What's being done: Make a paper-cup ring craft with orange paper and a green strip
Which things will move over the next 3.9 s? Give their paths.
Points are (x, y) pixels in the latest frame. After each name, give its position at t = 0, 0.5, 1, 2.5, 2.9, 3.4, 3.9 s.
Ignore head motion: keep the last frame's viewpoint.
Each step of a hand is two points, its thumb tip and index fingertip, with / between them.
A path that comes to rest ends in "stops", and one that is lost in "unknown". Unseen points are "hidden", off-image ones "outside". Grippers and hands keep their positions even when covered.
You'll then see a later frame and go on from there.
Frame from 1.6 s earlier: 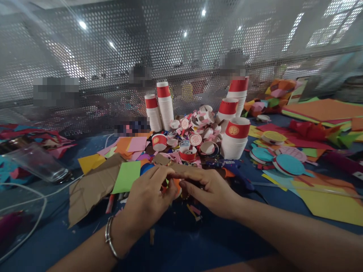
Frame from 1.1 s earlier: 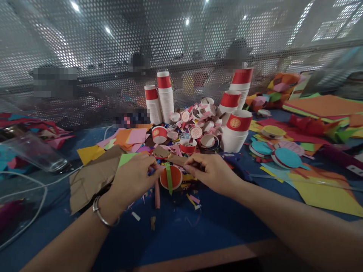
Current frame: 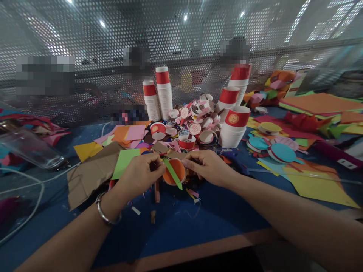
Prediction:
paper-cup ring with orange base and green strip: (174, 172) (174, 170) (175, 169) (177, 179) stops
light green paper square: (124, 162) (124, 162) (124, 162) (128, 164) (130, 168) stops
left hand: (165, 166)/(162, 174) (169, 165)/(161, 170) (170, 166)/(157, 158) (132, 157)/(125, 157) (132, 159)/(126, 155) (123, 132)/(120, 129) (126, 125)/(123, 124)
right hand: (181, 161)/(184, 169) (183, 161)/(184, 168) (184, 159)/(186, 168) (185, 167)/(185, 172) stops

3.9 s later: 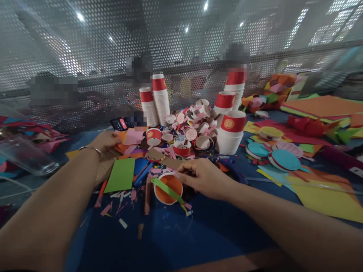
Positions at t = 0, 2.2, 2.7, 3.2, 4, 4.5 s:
orange paper square: (121, 138) hidden hidden (134, 122) (164, 191) (178, 190)
right hand: (175, 176)/(175, 181) (176, 174)/(176, 179) (176, 174)/(175, 179) (177, 173)/(176, 178) (180, 172)/(183, 178) (186, 172)/(185, 177)

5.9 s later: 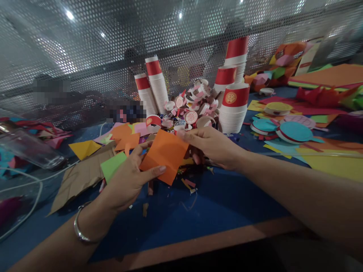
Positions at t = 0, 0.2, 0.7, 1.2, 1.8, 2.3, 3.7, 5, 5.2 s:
paper-cup ring with orange base and green strip: hidden hidden hidden hidden hidden hidden (163, 151) (152, 161) (151, 160)
orange paper square: (165, 156) (164, 157) (162, 155) (162, 158) (162, 151) (160, 150) (163, 149) (156, 152) (155, 151)
left hand: (172, 166)/(158, 145) (172, 167)/(160, 149) (167, 166)/(162, 161) (166, 170)/(160, 172) (159, 158)/(156, 165) (149, 154)/(151, 147) (141, 159)/(127, 129) (152, 164)/(155, 163) (152, 164)/(155, 159)
right hand: (174, 136)/(181, 151) (175, 148)/(182, 154) (176, 148)/(182, 154) (172, 157)/(175, 155) (171, 153)/(174, 152) (169, 156)/(174, 157) (168, 144)/(176, 153) (232, 147)/(236, 140) (234, 151)/(240, 141)

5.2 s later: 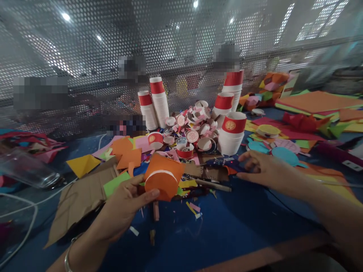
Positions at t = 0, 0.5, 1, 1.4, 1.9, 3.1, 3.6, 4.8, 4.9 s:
paper-cup ring with orange base and green strip: (161, 185) (163, 184) (166, 186) (168, 193) stops
orange paper square: (164, 175) (168, 172) (171, 176) (168, 183) (170, 184) (173, 183) (174, 182) (173, 180) (173, 179)
blue hot glue gun: (229, 162) (237, 171) (229, 185) (219, 187) (221, 191) (226, 195) (228, 196) (231, 195) (231, 195)
left hand: (163, 191)/(164, 183) (163, 192)/(163, 186) (165, 192)/(157, 208) (160, 202)/(162, 213) (158, 204)/(161, 217) (166, 198)/(175, 192) (167, 199)/(174, 194) (163, 200)/(162, 213) (163, 199)/(161, 215)
right hand: (236, 173)/(240, 163) (256, 180)/(258, 185) (221, 206)/(222, 209) (207, 205)/(211, 219) (206, 207)/(207, 217) (213, 210)/(200, 206) (212, 208)/(198, 202) (215, 209)/(205, 207) (216, 209)/(204, 206)

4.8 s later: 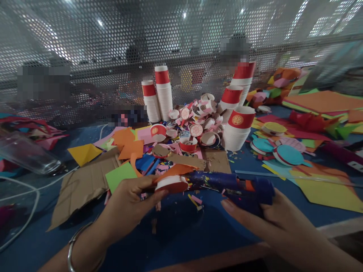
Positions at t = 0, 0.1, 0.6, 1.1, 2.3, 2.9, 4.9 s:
blue hot glue gun: (237, 187) (238, 187) (242, 191) (226, 194) (227, 197) (230, 196) (251, 175)
left hand: (165, 190)/(164, 203) (166, 190)/(163, 204) (168, 189)/(167, 196) (167, 193)/(170, 194) (166, 193)/(177, 189) (164, 192)/(166, 205) unknown
right hand: (220, 200)/(208, 199) (221, 200)/(207, 197) (223, 206)/(211, 204) (210, 207)/(205, 213) (212, 209)/(205, 207) (215, 208)/(206, 208) (235, 184)/(235, 192)

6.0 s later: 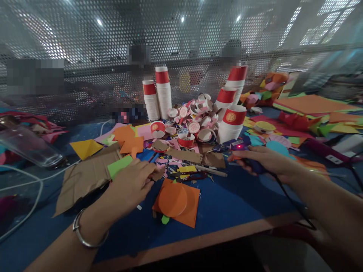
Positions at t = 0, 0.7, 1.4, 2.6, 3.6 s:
blue hot glue gun: (238, 150) (234, 149) (231, 153) (243, 143) (245, 147)
left hand: (155, 177)/(157, 179) (166, 181)/(158, 179) (182, 213)/(166, 172) (184, 203)/(165, 169) (185, 196)/(166, 190)
right hand: (229, 153)/(232, 162) (229, 155)/(246, 166) (232, 157)/(238, 163) (251, 148)/(252, 151) (253, 153)/(251, 155)

